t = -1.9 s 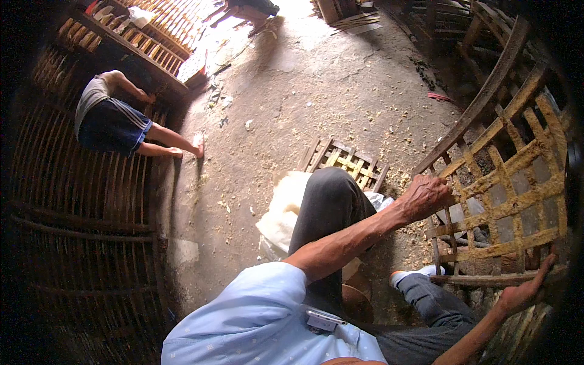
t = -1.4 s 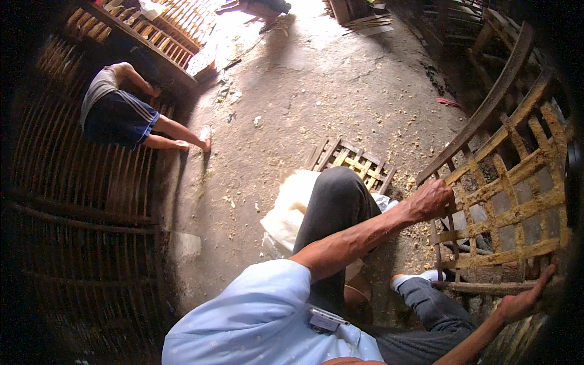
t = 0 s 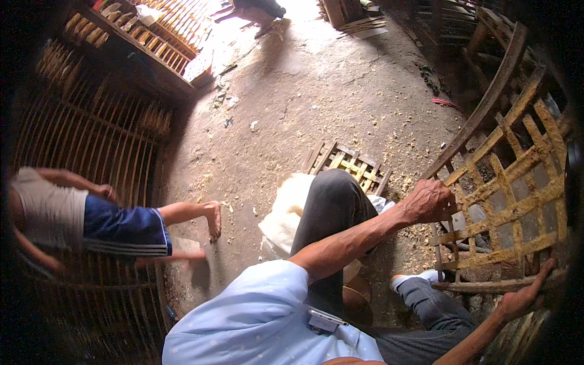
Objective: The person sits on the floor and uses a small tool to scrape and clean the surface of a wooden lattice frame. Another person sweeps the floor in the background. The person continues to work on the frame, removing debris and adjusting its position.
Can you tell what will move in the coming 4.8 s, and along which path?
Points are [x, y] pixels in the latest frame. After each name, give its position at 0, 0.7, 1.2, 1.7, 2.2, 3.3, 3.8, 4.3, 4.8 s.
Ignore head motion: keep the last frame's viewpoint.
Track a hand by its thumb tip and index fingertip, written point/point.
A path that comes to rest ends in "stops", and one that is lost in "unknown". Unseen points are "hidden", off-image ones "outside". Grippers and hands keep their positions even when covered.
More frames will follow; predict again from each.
large woven bamboo lattice frame: [502, 182] [502, 179] [500, 178] [503, 176] [502, 176] [513, 188] [518, 188] [516, 192] [513, 197]
left hand: [449, 210]/[444, 205] [451, 207]/[447, 203] [453, 213]/[444, 208] [455, 177]/[458, 183] [456, 182]/[456, 182] [450, 176]/[449, 183] [445, 174]/[439, 164] [453, 172]/[452, 165] [451, 162]/[455, 167]
right hand: [541, 278]/[550, 260] [537, 279]/[549, 260] [534, 277]/[548, 262] [536, 283]/[550, 269] [535, 283]/[549, 267] [547, 269]/[551, 255] [548, 264]/[551, 254] [549, 267]/[554, 258] [550, 275]/[556, 264]

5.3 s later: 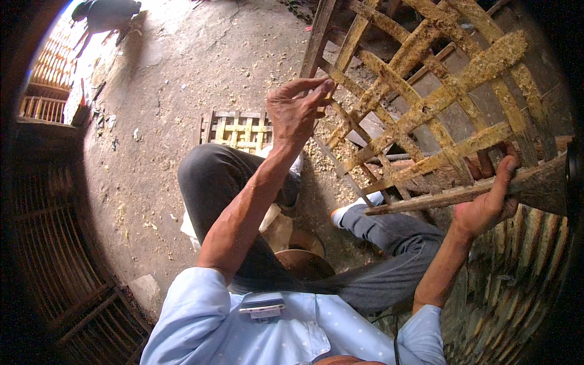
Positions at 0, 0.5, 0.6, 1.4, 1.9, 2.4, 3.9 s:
left hand: [323, 79]/[325, 86] [356, 124]/[348, 123] [348, 112]/[348, 116] [317, 89]/[332, 90] [337, 105]/[331, 101] [348, 105]/[351, 107] [347, 119]/[356, 127]
right hand: [509, 158]/[509, 144] [512, 163]/[510, 148] [516, 167]/[511, 148] [524, 173]/[520, 155] [523, 172]/[521, 150] [518, 167]/[519, 151] [522, 173]/[521, 153]

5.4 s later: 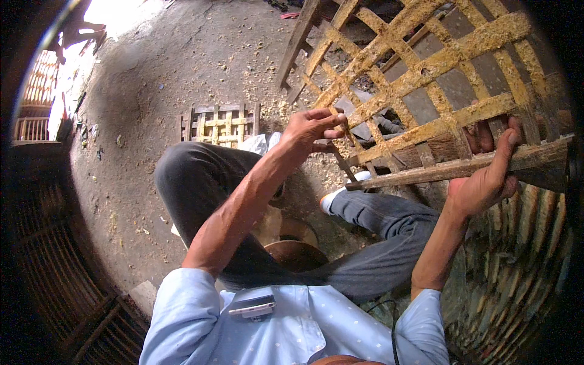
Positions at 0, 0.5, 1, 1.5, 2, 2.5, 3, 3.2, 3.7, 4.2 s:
large woven bamboo lattice frame: [415, 62] [424, 49] [416, 60] [420, 60] [395, 62] [381, 51] [387, 52] [388, 53] [388, 53] [402, 56]
left hand: [340, 115]/[341, 120] [365, 181]/[377, 166] [346, 126]/[350, 129] [343, 126]/[344, 120] [375, 174]/[369, 145] [359, 143]/[352, 142] [340, 124]/[357, 125] [344, 128]/[360, 132] [357, 135]/[366, 144] [350, 131]/[366, 134]
right hand: [509, 132]/[506, 119] [494, 134]/[492, 120] [505, 135]/[504, 121] [511, 136]/[507, 123] [485, 140]/[484, 124] [484, 135]/[485, 119] [488, 144]/[497, 125] [488, 145]/[500, 126] [493, 139]/[501, 120] [485, 153]/[502, 136]

